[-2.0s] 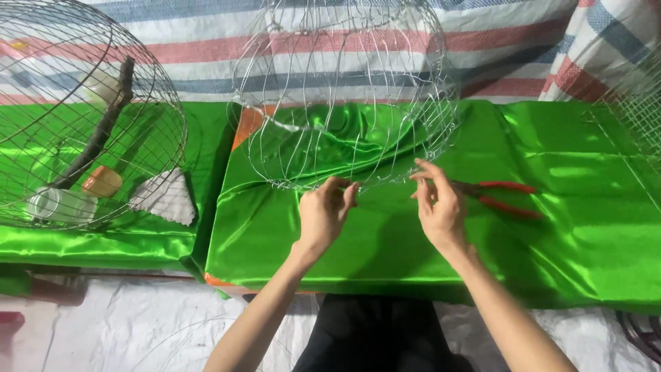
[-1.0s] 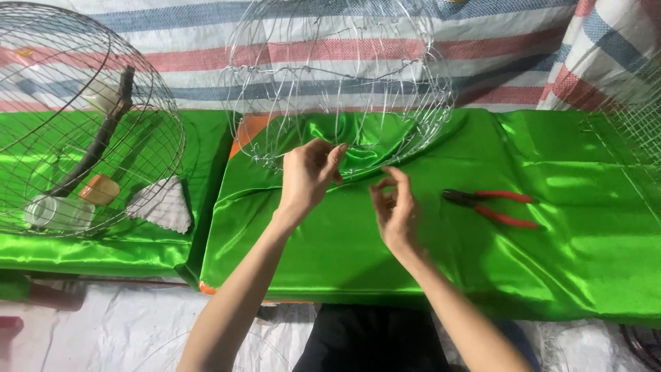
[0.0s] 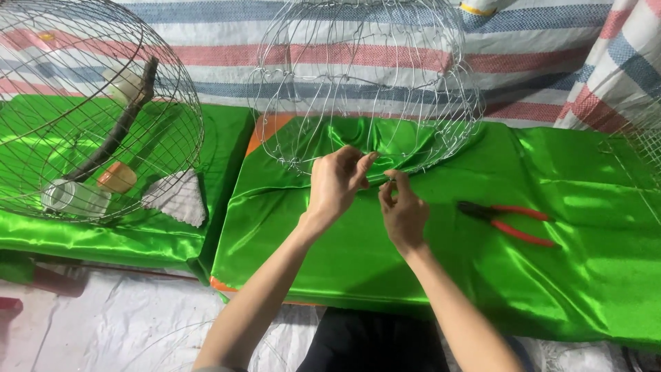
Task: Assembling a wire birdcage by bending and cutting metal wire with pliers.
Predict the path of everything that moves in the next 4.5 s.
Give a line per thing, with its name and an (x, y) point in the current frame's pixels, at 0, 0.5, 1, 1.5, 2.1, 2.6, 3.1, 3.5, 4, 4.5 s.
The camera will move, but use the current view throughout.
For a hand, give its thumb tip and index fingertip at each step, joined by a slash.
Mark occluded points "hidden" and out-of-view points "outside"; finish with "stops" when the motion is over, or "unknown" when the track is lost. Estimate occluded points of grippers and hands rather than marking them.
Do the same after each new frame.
left hand: (376, 155)/(370, 166) (378, 161)/(371, 170) (372, 160)/(365, 163) (357, 181)/(371, 165) (368, 166)/(387, 154) (367, 167)/(385, 152) (371, 171)/(387, 156) (365, 176)/(383, 163) (357, 179)/(379, 167) (353, 174)/(375, 163)
right hand: (385, 185)/(385, 175) (393, 184)/(396, 174) (390, 184)/(395, 181) (392, 182)/(398, 177) (391, 184)/(395, 177) (388, 186)/(392, 176) (371, 187)/(369, 177) (379, 193)/(376, 184) (392, 195)/(392, 186) (394, 185)/(392, 185)

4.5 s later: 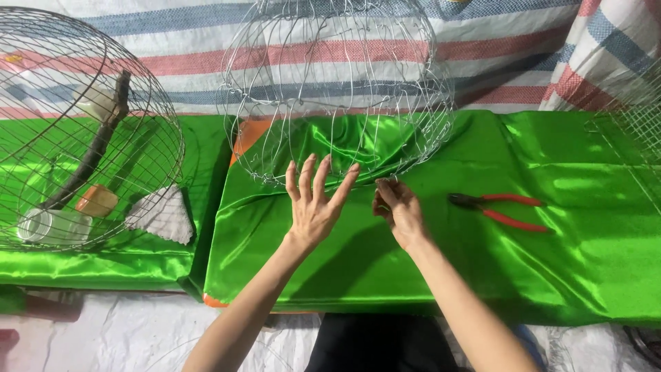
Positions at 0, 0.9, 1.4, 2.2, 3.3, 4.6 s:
left hand: (336, 178)/(357, 166) (338, 182)/(358, 171) (344, 185)/(359, 173) (342, 183)/(361, 173) (338, 178)/(362, 166) (326, 192)/(329, 185)
right hand: (381, 185)/(379, 184) (368, 179)/(406, 152) (375, 181)/(403, 157) (378, 195)/(421, 170) (378, 196)/(381, 179) (392, 161)/(384, 165)

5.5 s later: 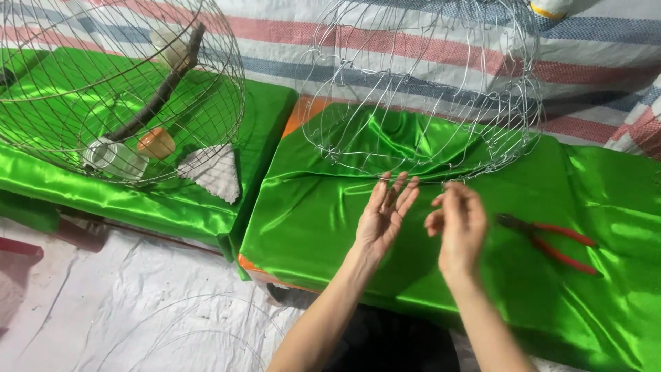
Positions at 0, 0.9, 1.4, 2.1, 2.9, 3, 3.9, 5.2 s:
left hand: (385, 183)/(388, 173) (388, 183)/(392, 194) (387, 182)/(393, 195) (384, 192)/(391, 206) (389, 194)/(396, 208) (389, 194)/(396, 207) (393, 197)/(397, 211) (394, 200)/(398, 211)
right hand: (449, 189)/(446, 184) (399, 182)/(395, 189) (401, 183)/(397, 190) (411, 213)/(415, 197) (400, 207)/(397, 195) stops

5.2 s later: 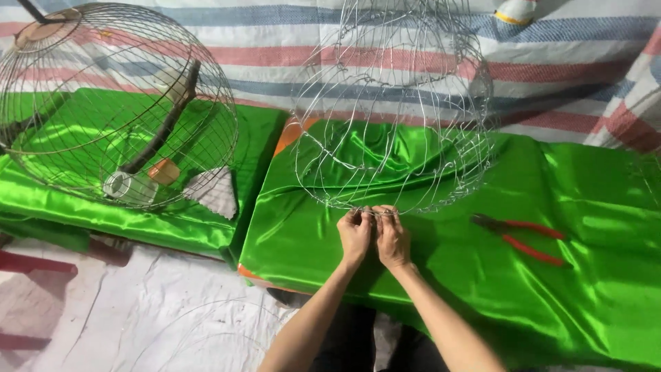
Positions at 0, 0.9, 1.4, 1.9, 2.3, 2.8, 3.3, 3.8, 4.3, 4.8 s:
unfinished silver wire birdcage frame: (393, 107) (392, 111) (395, 111) (393, 115) (392, 116) (392, 109) (392, 112) (395, 106) (394, 98) (400, 95)
left hand: (368, 209)/(373, 220) (369, 209)/(373, 218) (370, 210)/(372, 217) (369, 211)/(371, 218) (370, 211)/(373, 217) (363, 211)/(370, 208) (355, 205)/(368, 204) (353, 196)/(368, 202) (353, 181)/(370, 186) (353, 171)/(370, 174)
right hand: (377, 216)/(372, 208) (381, 217)/(375, 208) (382, 216)/(377, 208) (380, 215)/(376, 208) (382, 216)/(377, 209) (382, 214)/(375, 207) (383, 214)/(377, 206) (504, 249)/(505, 234) (532, 258)/(546, 229) (565, 263)/(543, 229)

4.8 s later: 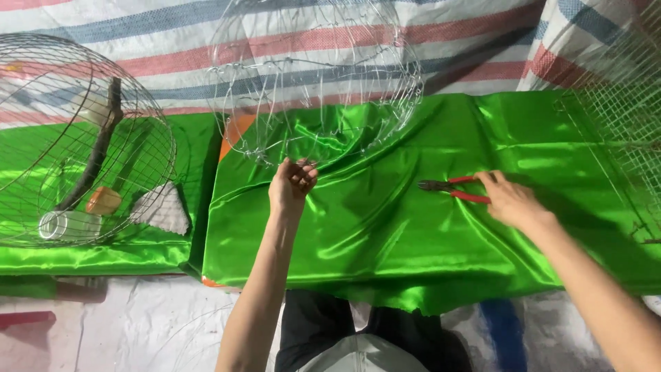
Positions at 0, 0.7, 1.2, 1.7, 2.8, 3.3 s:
red-handled cutting pliers: (462, 189) (458, 189) (419, 196) (395, 191) (391, 204) (391, 204)
right hand: (498, 207)/(475, 179) (476, 205)/(468, 183) (427, 204)/(424, 195) (402, 205)/(404, 196) (367, 140)/(379, 117) (344, 147)/(376, 119)

